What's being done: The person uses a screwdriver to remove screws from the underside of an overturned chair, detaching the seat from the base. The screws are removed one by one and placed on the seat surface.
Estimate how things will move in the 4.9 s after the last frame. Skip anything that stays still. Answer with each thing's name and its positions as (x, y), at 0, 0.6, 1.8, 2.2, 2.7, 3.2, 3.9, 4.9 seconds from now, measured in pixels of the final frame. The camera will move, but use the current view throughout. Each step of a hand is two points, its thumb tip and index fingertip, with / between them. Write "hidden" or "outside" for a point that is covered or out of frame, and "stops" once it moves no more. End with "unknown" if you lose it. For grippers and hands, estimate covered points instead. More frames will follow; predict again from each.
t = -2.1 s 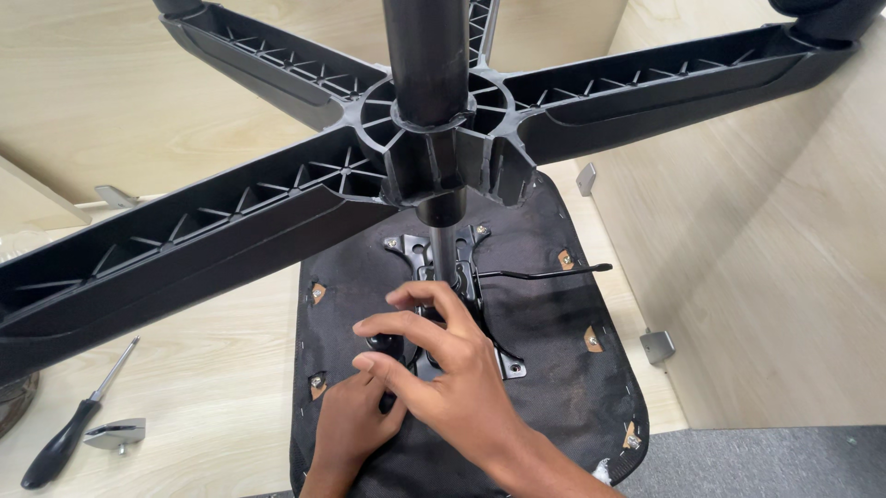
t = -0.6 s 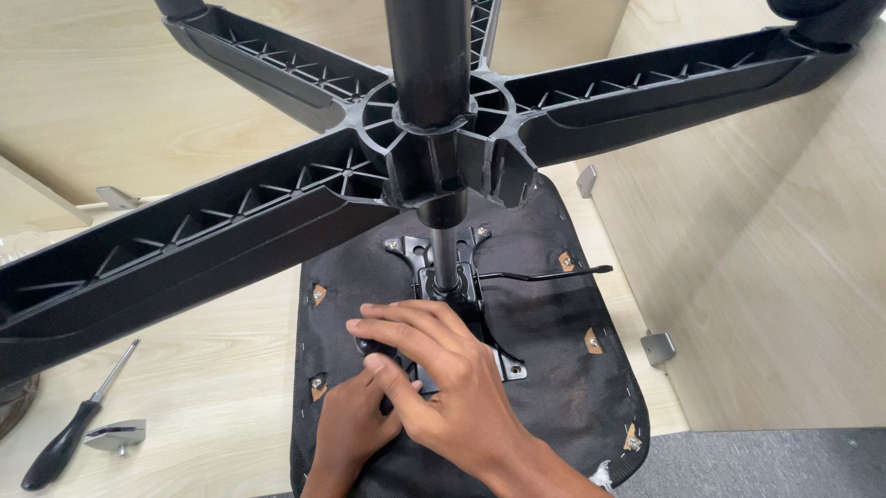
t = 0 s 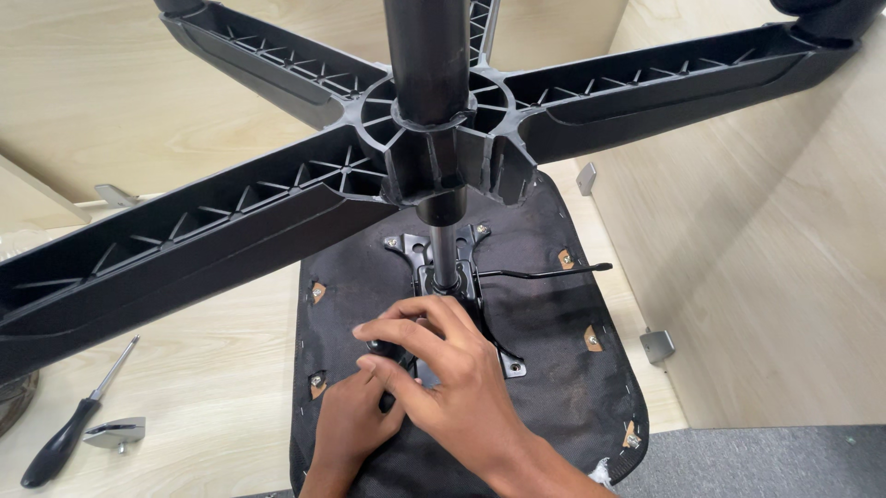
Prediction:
black-handled screwdriver: (385, 349) (376, 338) (376, 342) (376, 336) (378, 342) (381, 346) (376, 358) (468, 294)
right hand: (366, 363)/(363, 334) (370, 355)/(361, 320) (376, 361)/(361, 329) (376, 349)/(365, 314) (366, 356)/(359, 320) (361, 360)/(357, 328) (357, 379)/(355, 343) (449, 306)/(445, 279)

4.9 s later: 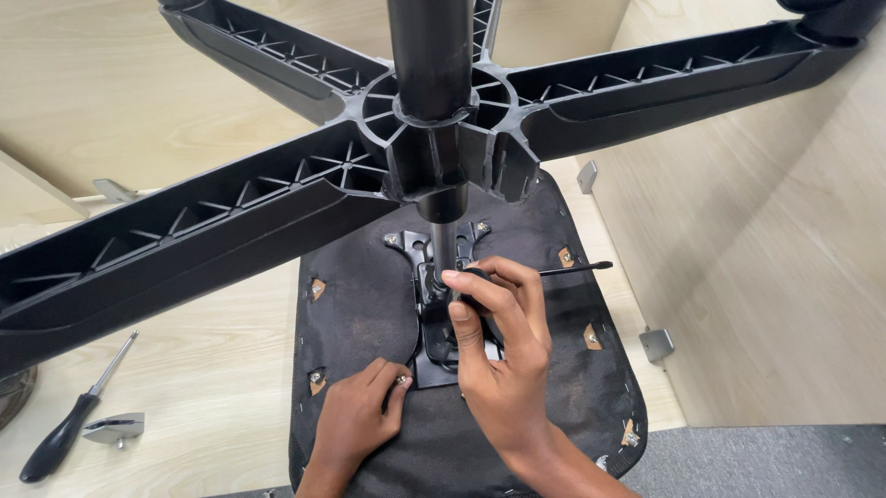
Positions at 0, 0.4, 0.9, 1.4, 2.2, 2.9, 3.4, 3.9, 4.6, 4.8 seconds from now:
black-handled screwdriver: (472, 292) (468, 294) (465, 294) (474, 287) (494, 277) (499, 296) (558, 236) (524, 224) (516, 203) (508, 205)
long metal screw: (403, 379) (406, 374) (419, 382) (458, 399) (466, 392) stops
left hand: (408, 381)/(403, 380) (419, 380)/(394, 379) (412, 385)/(407, 379) (451, 409)/(442, 401) (457, 378)/(426, 319) (451, 364)/(413, 311) stops
right hand: (453, 303)/(449, 276) (445, 309)/(441, 282) (442, 311)/(437, 284) (454, 301)/(450, 274) (471, 282)/(484, 247) (469, 303)/(501, 247) (540, 233)/(592, 202) (508, 217)/(542, 209) (506, 195)/(542, 156) (505, 197)/(532, 163)

